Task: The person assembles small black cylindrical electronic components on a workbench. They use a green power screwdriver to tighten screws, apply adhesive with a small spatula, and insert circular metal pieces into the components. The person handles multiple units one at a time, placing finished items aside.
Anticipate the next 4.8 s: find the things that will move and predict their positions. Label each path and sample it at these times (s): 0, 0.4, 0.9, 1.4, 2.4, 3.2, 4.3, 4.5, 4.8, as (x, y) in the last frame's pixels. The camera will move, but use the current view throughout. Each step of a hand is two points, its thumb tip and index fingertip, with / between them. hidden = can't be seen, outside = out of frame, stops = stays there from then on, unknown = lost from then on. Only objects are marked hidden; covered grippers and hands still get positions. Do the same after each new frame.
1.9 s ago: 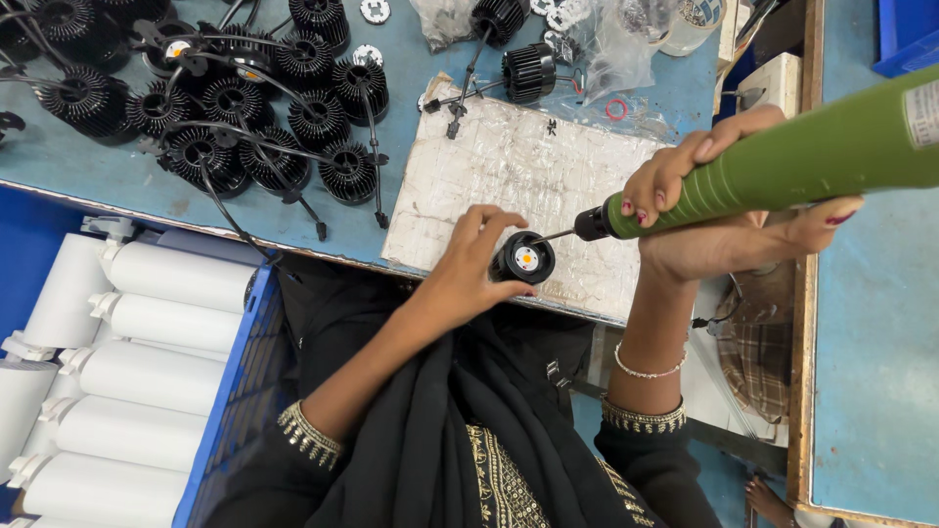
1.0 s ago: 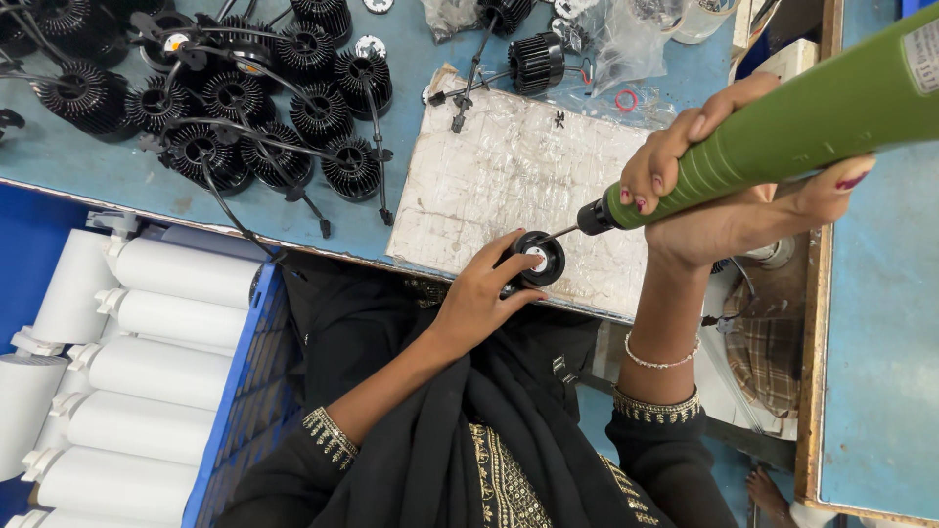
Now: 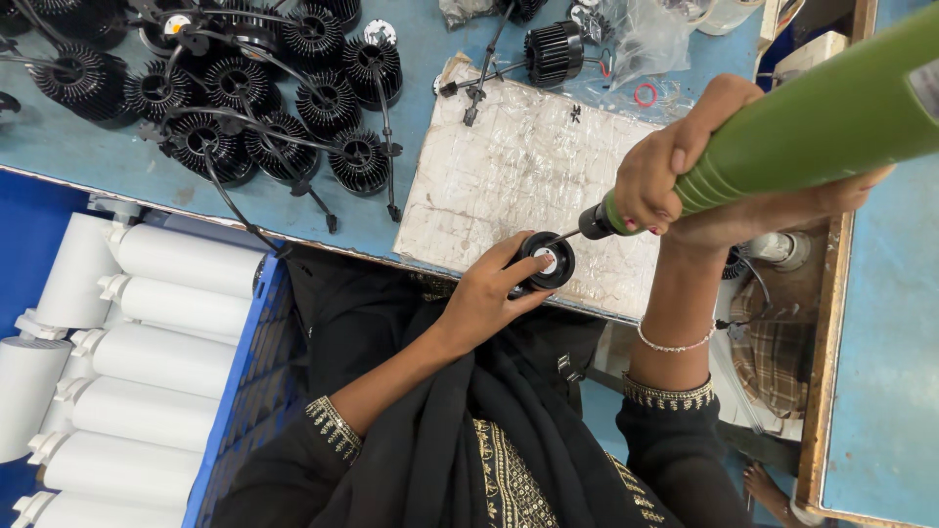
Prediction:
green power screwdriver: (775, 144) (766, 142) (740, 149) (785, 214) (765, 229) (759, 252) (852, 249) (816, 218) (793, 207)
black cylindrical component with LED disc: (544, 261) (545, 259) (544, 260) (542, 264) (541, 259) (542, 262) (551, 245) stops
left hand: (547, 293)/(546, 257) (546, 292)/(546, 256) (542, 294)/(543, 258) (544, 300)/(539, 265) (545, 292)/(541, 254) (541, 294)/(538, 256) (545, 284)/(551, 242) (548, 281)/(554, 240) (549, 274)/(556, 237)
right hand: (898, 192)/(699, 167) (906, 195)/(706, 157) (869, 195)/(671, 164) (932, 295)/(745, 196) (909, 282)/(753, 204) (878, 329)/(739, 221) outside/(856, 223) outside/(795, 203) outside/(771, 195)

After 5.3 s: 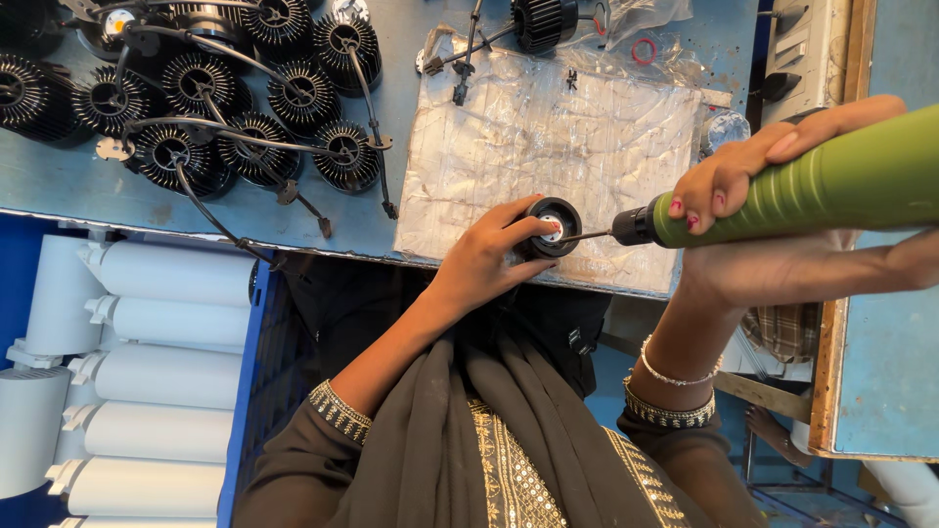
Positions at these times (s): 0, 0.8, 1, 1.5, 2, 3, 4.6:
green power screwdriver: (800, 191) (786, 239) (826, 207) outside stops
black cylindrical component with LED disc: (550, 227) (549, 232) (550, 235) (562, 258) (262, 115) hidden hidden
left hand: (548, 266)/(551, 227) (550, 268)/(546, 232) (550, 272)/(549, 230) (555, 289)/(550, 225) (144, 118)/(253, 45) outside unknown
right hand: outside/(775, 185) (877, 349)/(749, 219) outside/(811, 193) outside (617, 189)/(648, 159) (602, 202)/(598, 192) (578, 235)/(582, 216)

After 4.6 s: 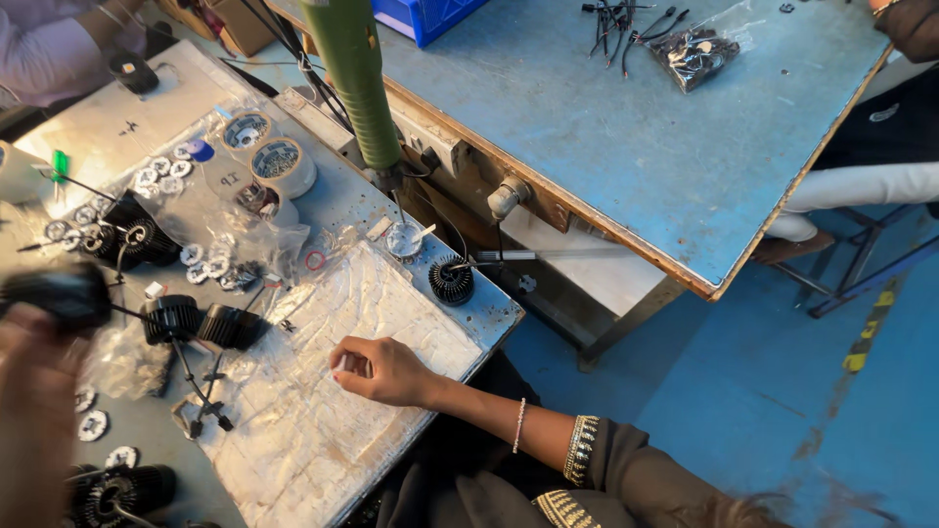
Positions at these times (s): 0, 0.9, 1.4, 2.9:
black cylindrical component with loose wire: hidden (333, 391) (353, 388) (292, 440)
right hand: (337, 384)/(335, 369) (340, 416)/(323, 365) (360, 408)/(332, 362) (323, 447)/(326, 440)

